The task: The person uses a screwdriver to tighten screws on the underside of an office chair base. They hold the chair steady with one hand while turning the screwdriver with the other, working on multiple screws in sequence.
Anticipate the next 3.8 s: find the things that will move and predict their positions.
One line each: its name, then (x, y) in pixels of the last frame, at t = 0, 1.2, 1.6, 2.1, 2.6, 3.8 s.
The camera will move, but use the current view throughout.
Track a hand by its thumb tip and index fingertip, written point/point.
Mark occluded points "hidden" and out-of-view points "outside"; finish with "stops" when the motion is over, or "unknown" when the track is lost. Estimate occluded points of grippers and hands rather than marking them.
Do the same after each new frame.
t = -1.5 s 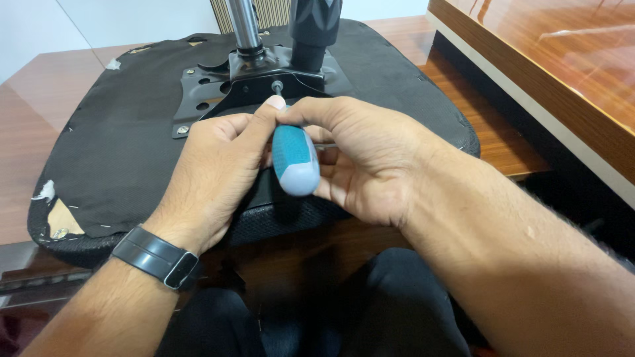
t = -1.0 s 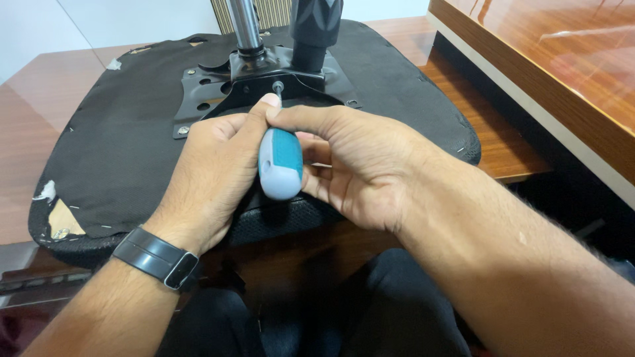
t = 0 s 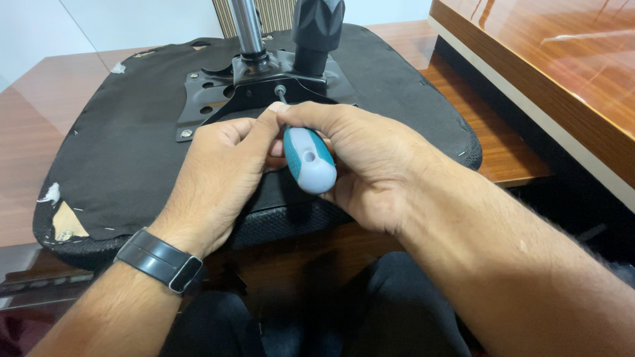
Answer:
teal and grey screwdriver: (303, 148) (307, 138) (299, 154) (288, 158) (297, 154) (282, 160)
right hand: (284, 105)/(282, 129) (292, 105)/(286, 128) (279, 111)/(278, 131) (288, 127)/(289, 144) (286, 114)/(285, 136) (281, 130)/(282, 147)

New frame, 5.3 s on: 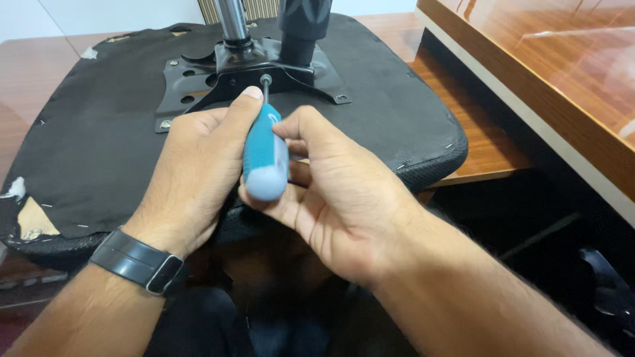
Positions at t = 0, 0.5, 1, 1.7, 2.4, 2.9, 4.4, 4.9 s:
teal and grey screwdriver: (266, 142) (269, 148) (261, 155) (268, 152) (269, 154) (266, 157) (285, 160) (284, 155)
left hand: (252, 88)/(273, 142) (254, 99)/(277, 142) (252, 98)/(275, 138) (262, 102)/(277, 142) (262, 98)/(277, 144) (240, 84)/(272, 138) (259, 107)/(279, 143) (264, 112)/(274, 151)
right hand: (281, 125)/(267, 148) (277, 109)/(266, 156) (259, 120)/(254, 149) (271, 120)/(263, 136) (257, 123)/(261, 154) (246, 127)/(258, 152) (259, 116)/(261, 153) (287, 118)/(280, 131)

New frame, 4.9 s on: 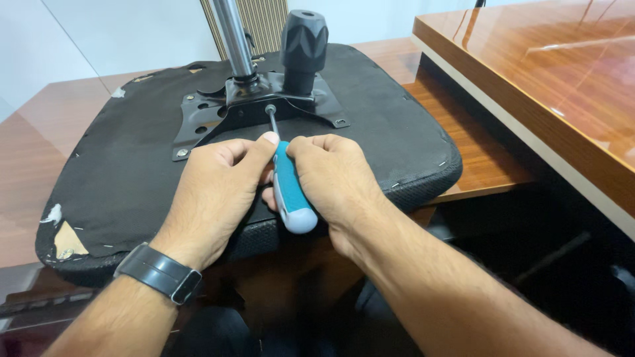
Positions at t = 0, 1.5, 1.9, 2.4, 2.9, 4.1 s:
teal and grey screwdriver: (288, 177) (292, 181) (294, 177) (296, 172) (275, 167) (284, 178)
left hand: (269, 139)/(279, 174) (272, 155)/(283, 168) (273, 138)/(286, 154) (274, 139)/(291, 146) (254, 134)/(268, 142) (268, 134)/(278, 167)
right hand: (290, 144)/(284, 155) (274, 151)/(271, 168) (277, 150)/(286, 161) (278, 135)/(271, 162) (261, 130)/(263, 163) (258, 147)/(299, 131)

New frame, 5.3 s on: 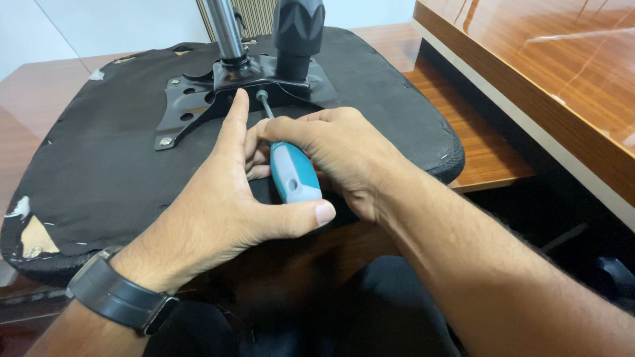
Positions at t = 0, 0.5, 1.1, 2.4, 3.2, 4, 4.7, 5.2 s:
left hand: (314, 214)/(234, 98) (313, 210)/(233, 98) (314, 218)/(236, 99) (329, 230)/(251, 101) (320, 215)/(250, 102) (316, 213)/(232, 94) stops
right hand: (267, 132)/(269, 151) (262, 123)/(253, 139) (267, 126)/(264, 146) (280, 122)/(272, 133) (274, 123)/(271, 145) (280, 114)/(270, 136) (271, 121)/(269, 146) (263, 127)/(259, 145)

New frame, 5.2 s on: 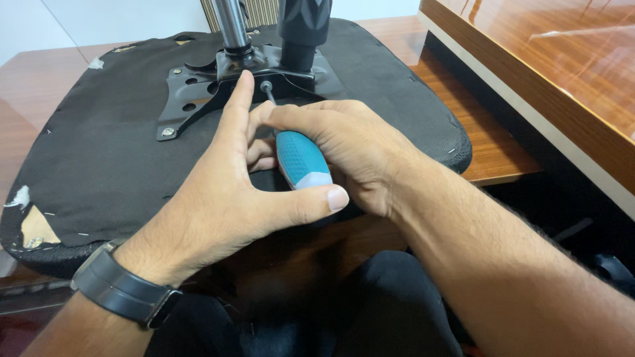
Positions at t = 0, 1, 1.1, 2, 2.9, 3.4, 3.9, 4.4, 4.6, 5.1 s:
teal and grey screwdriver: (297, 153) (294, 147) (296, 147) (281, 159) (271, 171) (271, 168) (271, 172) (271, 167) (246, 162) (235, 162)
left hand: (323, 201)/(243, 81) (318, 207)/(241, 78) (316, 207)/(241, 80) (264, 121)/(276, 113) (259, 112)/(277, 119) (259, 122)/(283, 129) (271, 113)/(270, 138) (261, 99)/(266, 130) (247, 103)/(264, 134) (225, 95)/(248, 127)
right hand: (270, 115)/(266, 134) (284, 100)/(274, 127) (280, 101)/(276, 131) (284, 115)/(269, 132) (267, 117)/(248, 144) (275, 116)/(288, 136) (243, 137)/(257, 180) (244, 150)/(270, 185) (237, 128)/(229, 159) (225, 131)/(234, 152)

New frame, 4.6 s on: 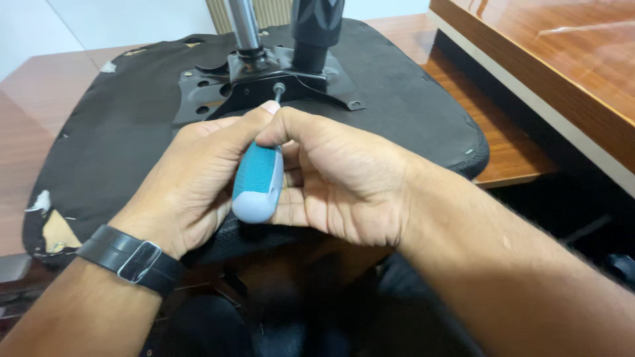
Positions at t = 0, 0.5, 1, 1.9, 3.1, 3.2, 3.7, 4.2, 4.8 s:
teal and grey screwdriver: (262, 166) (251, 166) (276, 168) (296, 158) (274, 160) (272, 163) (262, 168) (270, 164) (271, 169)
left hand: (263, 107)/(279, 137) (241, 99)/(263, 130) (256, 103)/(274, 128) (276, 120)/(288, 106) (266, 115)/(258, 104) (266, 114)/(247, 101) (261, 116)/(280, 127) (264, 114)/(281, 132) (273, 107)/(286, 130)
right hand: (254, 132)/(246, 163) (242, 135)/(250, 155) (253, 129)/(250, 155) (302, 133)/(275, 152) (278, 136)/(269, 159) (261, 122)/(259, 149) (253, 127)/(260, 155) (246, 126)/(255, 161) (254, 141)/(270, 165)

